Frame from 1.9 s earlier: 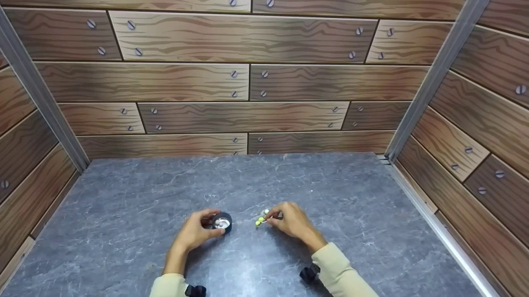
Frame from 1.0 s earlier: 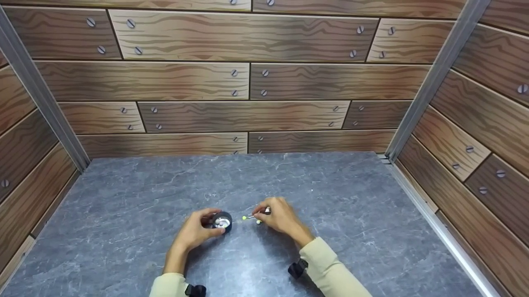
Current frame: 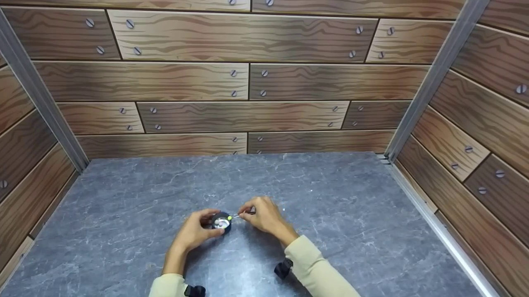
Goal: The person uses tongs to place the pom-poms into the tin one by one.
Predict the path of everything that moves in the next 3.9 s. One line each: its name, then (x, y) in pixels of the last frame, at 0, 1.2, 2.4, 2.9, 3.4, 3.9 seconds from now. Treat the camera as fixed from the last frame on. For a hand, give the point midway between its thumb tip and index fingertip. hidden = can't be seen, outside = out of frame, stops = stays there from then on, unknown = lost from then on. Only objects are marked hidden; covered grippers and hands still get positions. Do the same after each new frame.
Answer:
small metal tongs: (242, 214) (240, 216) (264, 213) (269, 214) stops
right hand: (247, 216) (246, 218) (269, 214) (273, 218) stops

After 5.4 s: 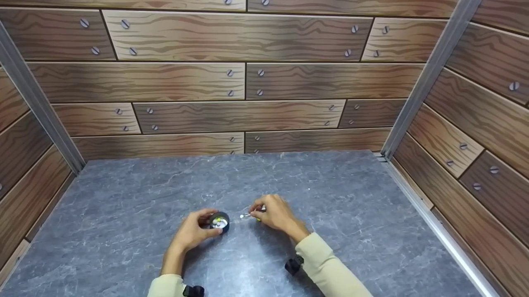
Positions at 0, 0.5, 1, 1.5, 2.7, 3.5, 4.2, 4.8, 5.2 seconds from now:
small metal tongs: (254, 213) (248, 212) (242, 213) (238, 215) (244, 213) (264, 211) (271, 212) stops
white pom-pom: (241, 216) (237, 215) (230, 217) (225, 220) hidden hidden hidden hidden hidden
right hand: (259, 214) (253, 214) (247, 214) (242, 217) (249, 215) (268, 211) (275, 215) (277, 216) (279, 216)

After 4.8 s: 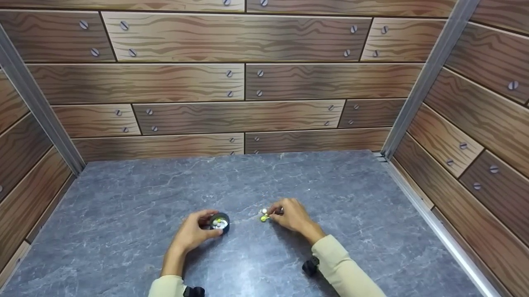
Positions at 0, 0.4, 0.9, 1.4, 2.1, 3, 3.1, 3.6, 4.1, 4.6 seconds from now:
small metal tongs: (273, 214) (275, 213) (277, 213) (277, 213) (269, 212) (242, 214) (240, 214) (239, 214) (245, 212) (253, 213)
yellow pom-pom: (263, 219) (264, 219) (264, 219) (264, 219) (257, 216) (228, 219) (227, 218) (224, 221) (221, 225) (221, 225)
right hand: (277, 217) (279, 217) (281, 216) (281, 216) (274, 213) (247, 216) (246, 216) (245, 216) (249, 215) (256, 214)

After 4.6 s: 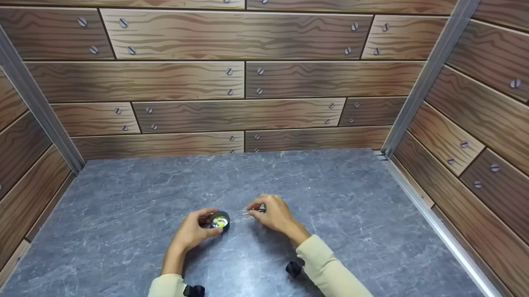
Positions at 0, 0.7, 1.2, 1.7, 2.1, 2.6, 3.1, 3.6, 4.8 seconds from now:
small metal tongs: (253, 211) (273, 208) (280, 209) (281, 211) (281, 211) (281, 211) (280, 210) (277, 209) (258, 209)
yellow pom-pom: (268, 214) (268, 214) (268, 214) (268, 214) (268, 214) (268, 214) (266, 213) (263, 213) (243, 214)
right hand: (257, 213) (277, 211) (284, 212) (285, 212) (286, 213) (285, 213) (285, 212) (281, 211) (263, 211)

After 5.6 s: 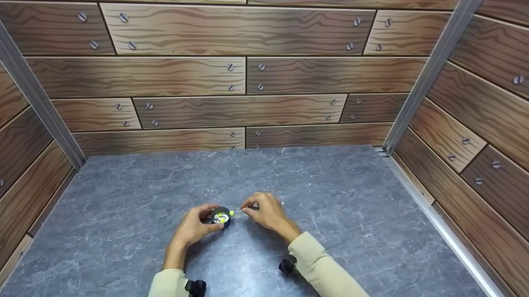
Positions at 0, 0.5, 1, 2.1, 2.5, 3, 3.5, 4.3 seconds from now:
small metal tongs: (246, 210) (241, 210) (241, 211) (264, 205) (278, 204) (284, 206) (284, 207) (274, 205)
teal pom-pom: (272, 211) (272, 211) (272, 211) (272, 211) (272, 211) (272, 211) (272, 211) (260, 209)
right hand: (250, 210) (246, 211) (247, 213) (267, 206) (282, 206) (288, 208) (288, 210) (278, 207)

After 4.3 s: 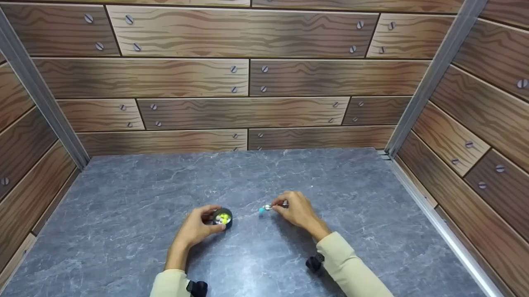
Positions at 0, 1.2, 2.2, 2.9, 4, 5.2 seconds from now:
small metal tongs: (275, 207) (242, 211) (247, 211) (250, 210) (279, 205) (278, 206)
teal pom-pom: (262, 210) (228, 215) (230, 213) (229, 217) stops
right hand: (279, 209) (248, 212) (252, 212) (255, 212) (284, 207) (284, 210)

